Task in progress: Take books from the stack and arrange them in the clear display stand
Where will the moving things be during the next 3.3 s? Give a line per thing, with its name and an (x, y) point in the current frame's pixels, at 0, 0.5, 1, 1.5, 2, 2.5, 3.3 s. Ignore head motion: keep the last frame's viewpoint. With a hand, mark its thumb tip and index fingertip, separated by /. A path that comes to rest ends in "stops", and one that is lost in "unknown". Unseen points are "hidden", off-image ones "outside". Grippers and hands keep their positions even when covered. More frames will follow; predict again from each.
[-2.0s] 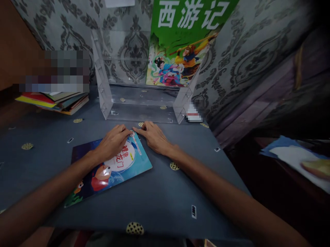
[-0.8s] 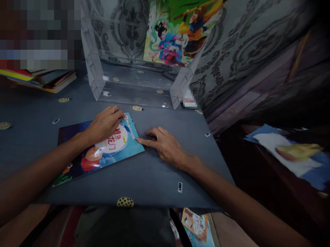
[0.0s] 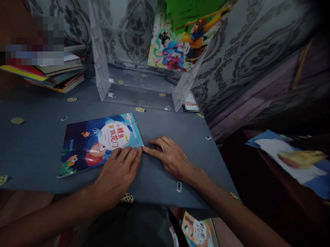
blue carp picture book: (101, 143) (103, 141) (102, 140) (93, 142) (95, 141) (102, 139) (104, 140)
left hand: (130, 165)/(140, 151) (112, 175)/(121, 158) (63, 192)/(83, 170) (50, 185)/(60, 178) (42, 167)/(59, 162) (66, 144)/(75, 134) (63, 130)/(75, 125)
right hand: (160, 151)/(141, 147) (160, 150)/(140, 148) (160, 150)/(139, 148) (113, 166)/(101, 164) (69, 188)/(56, 178) (67, 190)/(55, 176) (68, 172)/(59, 165)

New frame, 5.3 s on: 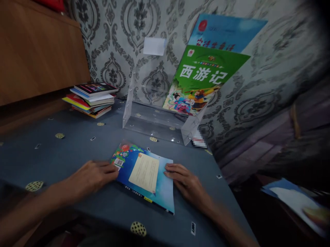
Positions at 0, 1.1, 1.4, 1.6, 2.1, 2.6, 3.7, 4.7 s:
blue carp picture book: (144, 174) (138, 182) (141, 181) (140, 183) (137, 177) (139, 176) (141, 161) (173, 131)
left hand: (111, 177)/(118, 180) (99, 212)/(116, 194) (104, 185)/(115, 181) (115, 157)/(123, 151) (116, 157)/(124, 148) (145, 169)/(154, 164) (134, 169)/(146, 172) (157, 111)/(155, 120)
right hand: (173, 178)/(163, 176) (125, 155)/(115, 150) (129, 151)/(121, 145) (128, 151)/(123, 147) (157, 163)/(151, 158) (176, 171)/(163, 165) (176, 177)/(167, 166) (187, 132)/(185, 136)

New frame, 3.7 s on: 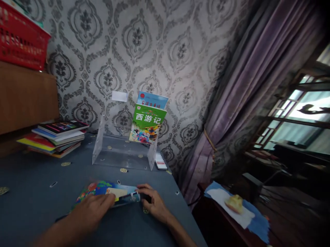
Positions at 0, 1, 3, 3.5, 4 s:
blue carp picture book: (109, 194) (135, 159) (153, 109) (153, 112) (151, 113)
left hand: (101, 204)/(114, 204) (121, 144)/(121, 151) (139, 110)/(139, 116) (138, 112)/(137, 118) (139, 113)/(135, 119)
right hand: (142, 202)/(134, 193) (143, 158)/(144, 162) (160, 121)/(159, 120) (159, 123)/(157, 121) (157, 124)/(156, 123)

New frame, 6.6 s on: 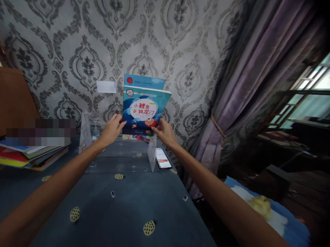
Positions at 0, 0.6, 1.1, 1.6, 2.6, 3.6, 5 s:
blue carp picture book: (144, 111) (141, 117) stops
left hand: (125, 121)/(122, 124) (123, 120)/(122, 118) (124, 116)/(123, 118) (123, 117)/(124, 118) (123, 121)/(124, 121) (121, 128)/(123, 126) (121, 121)/(122, 106)
right hand: (152, 127)/(153, 124) (154, 124)/(156, 118) (154, 121)/(153, 120) (153, 121)/(153, 119) (155, 125)/(154, 120) (157, 132)/(154, 125) (154, 125)/(156, 112)

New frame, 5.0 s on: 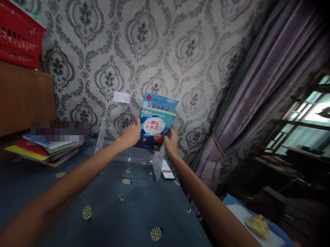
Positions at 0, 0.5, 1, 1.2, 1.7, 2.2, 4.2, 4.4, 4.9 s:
purple fireworks-cover book: (59, 130) (59, 130) (59, 130) (59, 130) (58, 133) (56, 134) (49, 133) (50, 130) (39, 141)
left hand: (137, 130)/(139, 116) (134, 129)/(134, 118) (114, 171)/(122, 167) (94, 183)/(102, 181) (61, 139)/(58, 133) (58, 142)/(54, 142) (29, 126)/(24, 130) (23, 121)/(21, 120) (2, 145)/(6, 139)
right hand: (164, 137)/(166, 125) (164, 140)/(167, 129) (145, 181)/(142, 177) (127, 208)/(132, 220) outside outside outside outside outside

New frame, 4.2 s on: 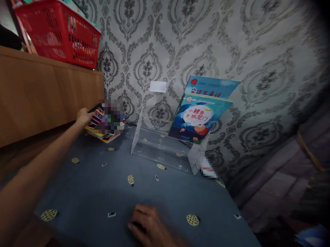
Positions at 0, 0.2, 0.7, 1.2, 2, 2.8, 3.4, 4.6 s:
purple fireworks-cover book: (105, 118) (106, 115) (102, 121) (120, 158) (140, 182) (145, 190) stops
left hand: (94, 112)/(91, 114) (92, 108)/(91, 107) (86, 122)/(87, 118) (100, 167)/(107, 162) (110, 186)/(130, 183) (132, 168)/(144, 167) (132, 167)/(144, 167) (167, 138)/(173, 135)
right hand: (128, 227)/(130, 231) (128, 227)/(130, 232) (132, 207)/(134, 217) (151, 179)/(144, 179) (157, 193)/(158, 178) (159, 208)/(157, 210) (157, 174)/(154, 172) (166, 184)/(160, 178)

